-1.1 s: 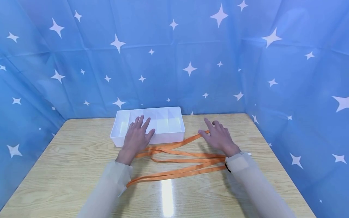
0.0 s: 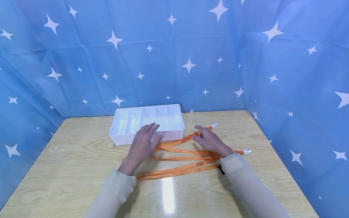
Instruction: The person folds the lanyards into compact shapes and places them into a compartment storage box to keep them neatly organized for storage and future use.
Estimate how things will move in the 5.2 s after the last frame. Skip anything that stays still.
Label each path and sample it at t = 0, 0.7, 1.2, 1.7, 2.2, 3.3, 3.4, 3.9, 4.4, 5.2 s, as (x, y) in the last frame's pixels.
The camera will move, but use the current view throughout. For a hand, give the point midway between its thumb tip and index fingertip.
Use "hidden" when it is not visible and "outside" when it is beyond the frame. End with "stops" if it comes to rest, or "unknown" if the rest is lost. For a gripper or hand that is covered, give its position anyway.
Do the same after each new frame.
orange lanyard with white clip: (176, 143) (176, 143) (176, 143) (176, 143) (176, 143) (178, 145) (178, 145) (178, 142) (181, 140) (183, 131)
left hand: (165, 131) (173, 144) (173, 145) (173, 145) (174, 146) (180, 149) (179, 150) (181, 147) (184, 144) (185, 133)
right hand: (198, 132) (193, 135) (190, 137) (189, 140) (189, 143) (187, 147) (187, 146) (186, 144) (186, 145) (189, 135)

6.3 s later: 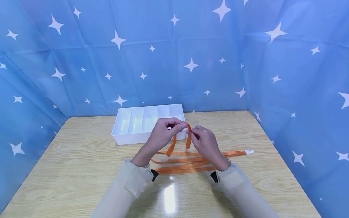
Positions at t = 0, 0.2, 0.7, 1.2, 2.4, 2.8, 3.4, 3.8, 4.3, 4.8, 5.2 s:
orange lanyard with white clip: (187, 128) (187, 127) (186, 128) (183, 128) (182, 131) (181, 132) (181, 135) (182, 136) (181, 136) (182, 137) (184, 138)
left hand: (190, 127) (190, 125) (190, 121) (190, 120) (189, 120) (189, 121) (186, 117) (182, 112) (178, 112) (176, 114) (177, 120)
right hand: (192, 136) (191, 137) (187, 140) (185, 136) (180, 144) (180, 142) (182, 144) (183, 144) (184, 148) stops

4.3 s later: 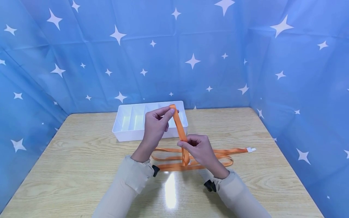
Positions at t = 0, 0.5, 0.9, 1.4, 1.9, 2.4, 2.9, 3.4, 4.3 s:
orange lanyard with white clip: (182, 134) (183, 135) (185, 135) (188, 137) (191, 139) (193, 138) (193, 136) stops
left hand: (179, 109) (177, 111) (178, 117) (182, 124) (189, 132) (194, 138) (200, 145) (201, 147) (197, 144)
right hand: (185, 146) (186, 147) (187, 145) (188, 140) (192, 134) (195, 130) (195, 129) (195, 131) (198, 129)

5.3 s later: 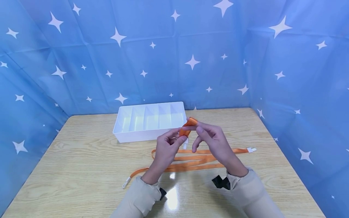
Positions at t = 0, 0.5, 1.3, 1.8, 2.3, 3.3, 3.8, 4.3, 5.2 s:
orange lanyard with white clip: (187, 128) (185, 130) (185, 132) (184, 132) (184, 133) (183, 133) (181, 133) (176, 127) (177, 117)
left hand: (190, 135) (191, 136) (188, 136) (186, 135) (185, 135) (189, 138) (187, 138) (184, 131) (182, 120)
right hand: (196, 125) (191, 132) (186, 143) (185, 144) (186, 145) (188, 143) (192, 142) (197, 129) (189, 120)

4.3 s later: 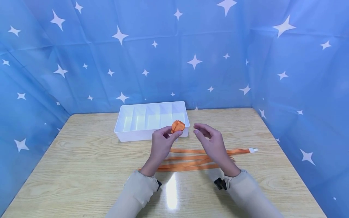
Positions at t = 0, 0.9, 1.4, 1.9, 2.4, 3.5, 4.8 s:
orange lanyard with white clip: (178, 127) (178, 117) (180, 116) (181, 118) (181, 123) (179, 124) (180, 126)
left hand: (186, 131) (183, 119) (185, 118) (186, 121) (187, 122) (186, 124) (192, 141)
right hand: (199, 129) (190, 120) (191, 121) (191, 123) (191, 124) (191, 125) (206, 137)

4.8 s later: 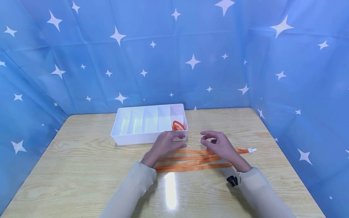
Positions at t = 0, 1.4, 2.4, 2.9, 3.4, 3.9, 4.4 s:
orange lanyard with white clip: (196, 154) (196, 156) (197, 155) (198, 153) (197, 148) (197, 141) (198, 136)
left hand: (190, 142) (189, 155) (190, 153) (194, 152) (194, 151) (196, 147) (200, 144)
right hand: (205, 138) (211, 151) (208, 155) (206, 159) (209, 152) (205, 139) (206, 132)

